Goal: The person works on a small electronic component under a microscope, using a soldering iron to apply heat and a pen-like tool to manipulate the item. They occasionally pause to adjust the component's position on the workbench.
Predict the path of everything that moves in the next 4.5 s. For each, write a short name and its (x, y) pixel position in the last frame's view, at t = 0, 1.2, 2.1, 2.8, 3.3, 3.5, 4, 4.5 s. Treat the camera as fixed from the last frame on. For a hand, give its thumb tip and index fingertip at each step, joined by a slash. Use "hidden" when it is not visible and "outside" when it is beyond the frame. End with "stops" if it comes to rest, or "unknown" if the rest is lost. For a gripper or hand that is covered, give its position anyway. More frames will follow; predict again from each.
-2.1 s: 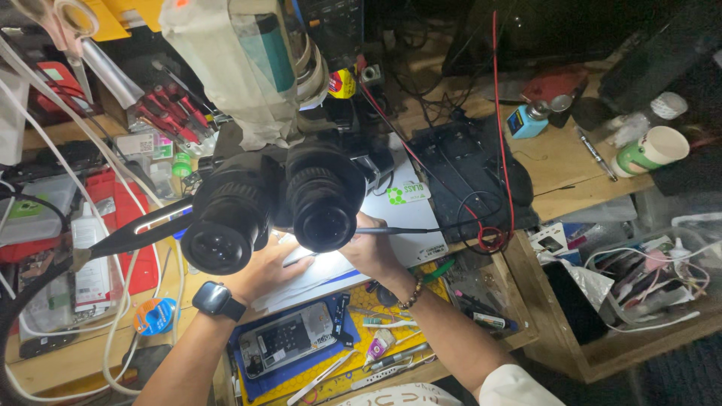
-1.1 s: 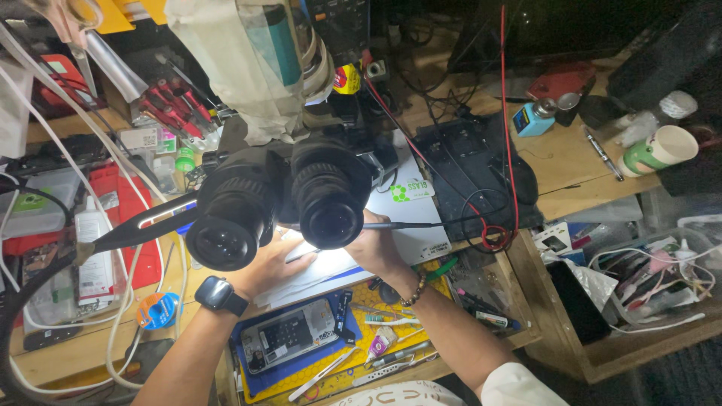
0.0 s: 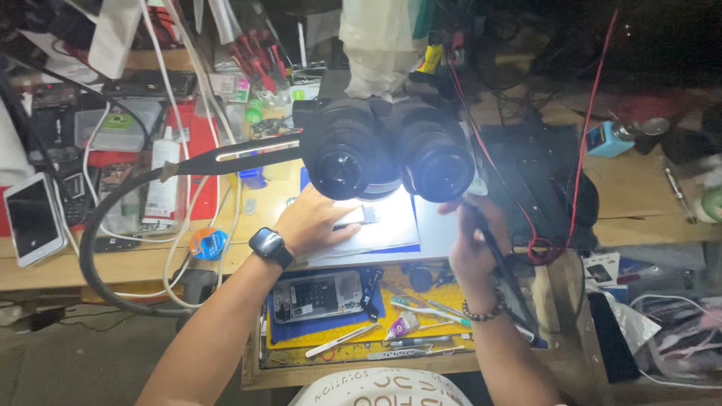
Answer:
green and black soldering iron: (485, 231) (469, 147) (442, 94) (446, 96) (501, 185) (526, 224) (478, 249) (491, 260)
opened phone with exposed battery and circuit board: (344, 215) (350, 206) (346, 210) (351, 210) (343, 203) (336, 199) (339, 203) (332, 195)
left hand: (356, 227)/(358, 204) (357, 220)/(358, 198) (353, 224)/(355, 201) (357, 223)/(359, 201) (353, 213)/(358, 191) (346, 213)/(348, 193) (353, 215)/(353, 193) (354, 231)/(350, 211)
right hand: (455, 204)/(457, 198) (444, 110)/(448, 96) (415, 78)/(437, 79) (413, 92)/(439, 80) (528, 172)/(517, 144) (533, 221)/(513, 204) (483, 245)/(473, 238) (469, 253)/(477, 242)

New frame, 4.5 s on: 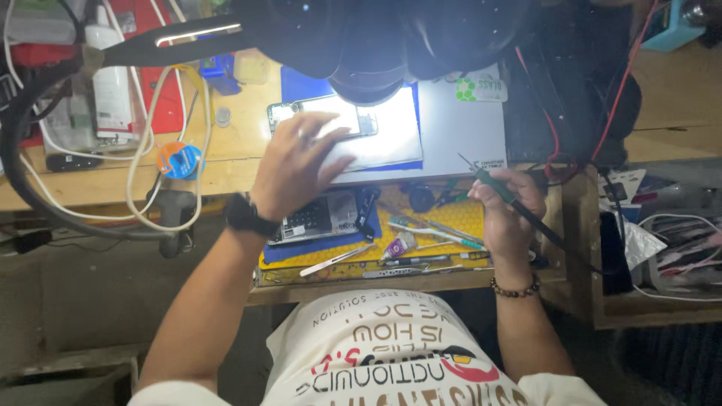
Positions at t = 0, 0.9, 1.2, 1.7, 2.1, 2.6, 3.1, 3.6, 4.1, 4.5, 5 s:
green and black soldering iron: (504, 194) (501, 203) (448, 222) (428, 256) (438, 205) (427, 143) (404, 128) (403, 134) (401, 134) (407, 140) (409, 138)
opened phone with exposed battery and circuit board: (325, 120) (325, 120) (325, 120) (325, 120) (325, 120) (319, 109) (326, 120) (325, 131) (323, 132) (316, 138) (316, 138)
small purple and white tube: (398, 246) (398, 246) (398, 246) (405, 248) (400, 199) (398, 128) (384, 117) (379, 125) (378, 126) (383, 133) (383, 129)
black gooseneck lamp with slotted head: (194, 37) (194, 37) (194, 37) (194, 37) (194, 37) (194, 37) (194, 37) (194, 37) (194, 37) outside (240, 39)
left hand: (347, 160)/(343, 136) (360, 251)/(352, 241) (389, 254)/(380, 246) (390, 257)/(389, 248) (388, 209)/(390, 194) (344, 135)/(338, 114) (341, 143)/(333, 111) (341, 154)/(333, 119) (341, 156)/(329, 118) (268, 77)/(257, 50) (266, 68)/(269, 32)
right hand: (480, 186)/(491, 174) (480, 205)/(489, 189) (434, 226)/(435, 211) (404, 252)/(406, 234) (404, 206)/(420, 192) (394, 132)/(407, 119) (382, 121)/(390, 109) (376, 126)/(387, 114) (375, 128)/(386, 115) (380, 135)/(393, 125) (381, 132)/(393, 121)

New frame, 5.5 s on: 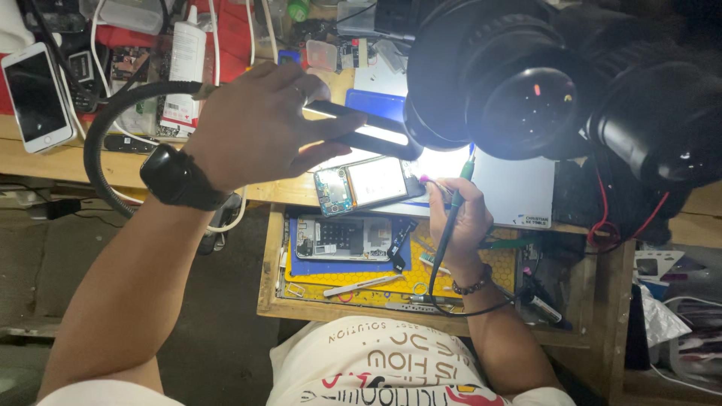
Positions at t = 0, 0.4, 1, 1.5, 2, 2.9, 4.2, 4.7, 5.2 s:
green and black soldering iron: (457, 200) (455, 201) (455, 202) (453, 198) (453, 198) (450, 199) (443, 198) (436, 198) (449, 206)
small purple and white tube: (430, 182) (435, 188) (429, 184) (425, 180) (425, 180) (423, 181) (420, 181) (414, 182) (426, 185)
black gooseneck lamp with slotted head: (344, 124) (352, 145) (341, 125) (326, 125) stops
left hand: (343, 149)/(359, 125) (344, 165)/(358, 138) (339, 152)/(344, 101) (390, 208)/(394, 176) (395, 202)/(402, 172) stops
right hand: (430, 185)/(447, 180) (429, 187)/(446, 181) (429, 188)/(444, 182) (427, 187)/(442, 178) (425, 188)/(438, 179) (423, 187)/(434, 179) (423, 188)/(435, 182) (417, 188)/(428, 181) (426, 191)/(444, 183)

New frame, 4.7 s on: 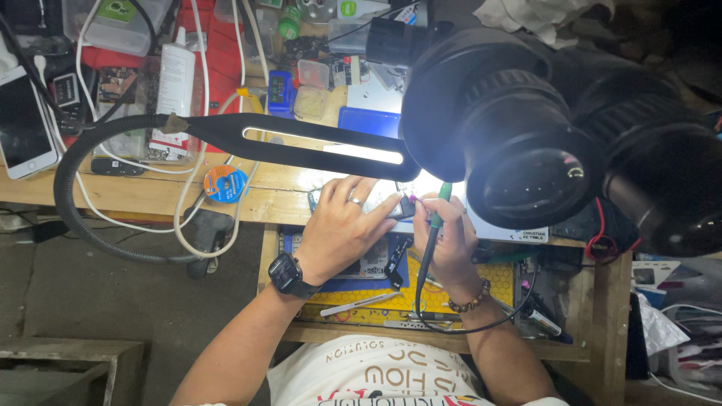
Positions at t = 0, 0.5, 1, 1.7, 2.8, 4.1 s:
green and black soldering iron: (437, 217) (451, 225) (469, 238) (476, 265) (483, 272) (454, 233)
small purple and white tube: (414, 200) (427, 202) (440, 211) (430, 249) (438, 259) (430, 204)
left hand: (392, 222)/(398, 192) (394, 222)/(399, 193) (394, 227)/(396, 192) (428, 256)/(430, 247) (432, 270)/(441, 265) (399, 230)/(401, 199)
right hand: (417, 205)/(429, 199) (426, 208)/(445, 202) (439, 216)/(462, 210) (444, 261)/(464, 250) (447, 269)/(471, 261) (430, 211)/(448, 206)

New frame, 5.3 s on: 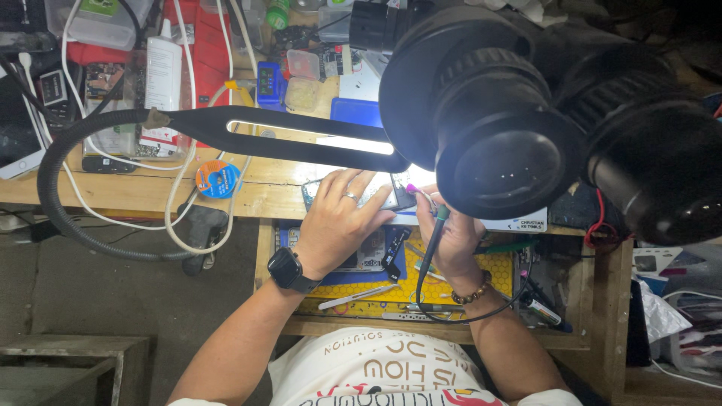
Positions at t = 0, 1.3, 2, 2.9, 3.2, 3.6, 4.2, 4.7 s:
green and black soldering iron: (441, 215) (438, 217) (431, 219) (483, 280) (488, 303) (503, 303) (504, 251) (487, 243)
opened phone with exposed battery and circuit board: (361, 194) (360, 193) (358, 192) (357, 199) (370, 198) (375, 182) (366, 180) (370, 179)
small purple and white tube: (416, 192) (414, 189) (409, 191) (442, 257) (461, 282) (467, 266) (467, 266) hidden
left hand: (390, 216)/(387, 184) (389, 215)/(386, 184) (388, 215)/(385, 184) (381, 226)/(382, 192) (381, 228)/(386, 192) (390, 210)/(390, 174) (384, 204)/(391, 177) (389, 202)/(397, 175)
right hand: (417, 197)/(429, 192) (416, 198)/(430, 196) (408, 203)/(423, 204) (452, 267)/(479, 263) (460, 291)/(483, 286) (485, 291)/(497, 276) (501, 255)/(492, 226) (479, 241)/(473, 216)

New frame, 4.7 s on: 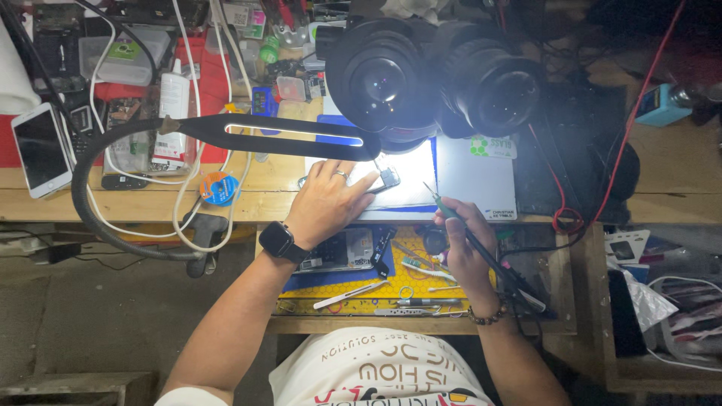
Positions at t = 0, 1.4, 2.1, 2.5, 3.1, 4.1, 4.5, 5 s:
green and black soldering iron: (457, 222) (446, 194) stops
opened phone with exposed battery and circuit board: (353, 179) (365, 185) (367, 185) (364, 184) (361, 182) (355, 181) stops
left hand: (370, 197)/(375, 172) (375, 207)/(382, 184) (376, 209)/(383, 187) (375, 206)/(383, 183) (374, 204)/(380, 183) (368, 201)/(372, 181) stops
right hand: (449, 220)/(444, 202) (413, 185)/(419, 179) stops

